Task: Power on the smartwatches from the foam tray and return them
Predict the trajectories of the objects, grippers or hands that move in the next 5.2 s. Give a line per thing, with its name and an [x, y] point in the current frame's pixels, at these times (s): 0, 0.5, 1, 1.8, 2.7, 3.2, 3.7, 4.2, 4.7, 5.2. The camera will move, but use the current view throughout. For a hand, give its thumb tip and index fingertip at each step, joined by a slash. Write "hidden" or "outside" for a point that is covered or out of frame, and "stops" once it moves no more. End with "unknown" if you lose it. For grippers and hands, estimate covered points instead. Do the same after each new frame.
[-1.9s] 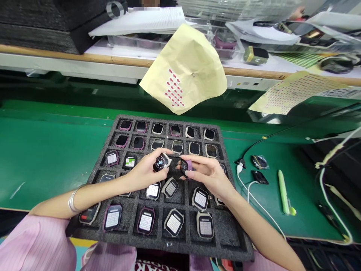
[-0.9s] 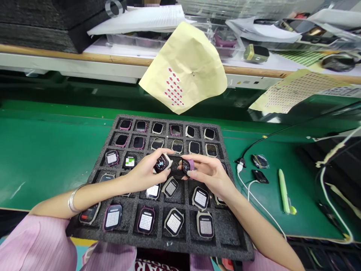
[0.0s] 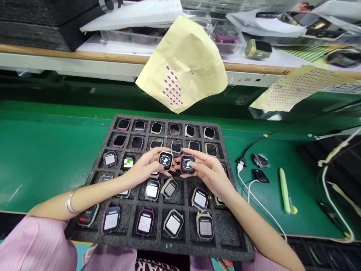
purple smartwatch: [188, 164] [188, 164] [188, 167] [197, 177] stops
silver smartwatch: [211, 149] [211, 149] [211, 149] [211, 150] [212, 150] [189, 161] [191, 165] [191, 165] [190, 162] [189, 167]
left hand: [165, 166]/[172, 150] [167, 167]/[173, 151] [172, 165]/[173, 155] [175, 176]/[175, 155] [173, 171]/[176, 154] [172, 165]/[173, 151] [173, 171]/[176, 156] [172, 171]/[176, 156] [172, 170]/[175, 156] [173, 175]/[178, 153]
right hand: [189, 162]/[182, 148] [187, 163]/[182, 150] [191, 158]/[182, 152] [212, 151]/[209, 148] [212, 145]/[206, 138] [194, 162]/[185, 148] [196, 168]/[186, 153] [197, 166]/[187, 153] [194, 167]/[186, 151] [192, 176]/[185, 158]

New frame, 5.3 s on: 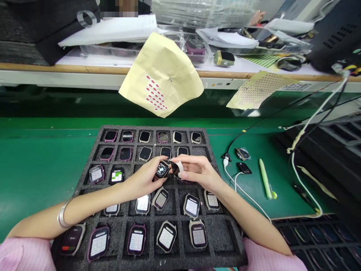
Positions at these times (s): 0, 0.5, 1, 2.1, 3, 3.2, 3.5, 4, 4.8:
silver smartwatch: [177, 168] [166, 145] [145, 119] [152, 150] [173, 184] [182, 187] [183, 191] [183, 189] [180, 181]
light green pen: [265, 178] [265, 178] [265, 178] [265, 178] [270, 182] [271, 183] [273, 184] [342, 185] [220, 192]
red arrow sticker: hidden hidden [162, 111] [154, 151] [173, 184] [183, 187] [182, 191] [183, 188] [181, 181]
left hand: [165, 178]/[170, 159] [168, 147]/[172, 140] [162, 121]/[157, 117] [158, 157]/[157, 137] [175, 190]/[181, 178] [183, 192]/[189, 182] [181, 195]/[190, 186] [183, 196]/[189, 181] [182, 190]/[182, 178]
right hand: [179, 175]/[172, 160] [161, 156]/[156, 141] [164, 114]/[159, 109] [157, 145]/[155, 148] [240, 158]/[237, 157] [252, 166]/[251, 164] [267, 177]/[270, 175] [279, 179]/[276, 163] [189, 179]/[188, 184]

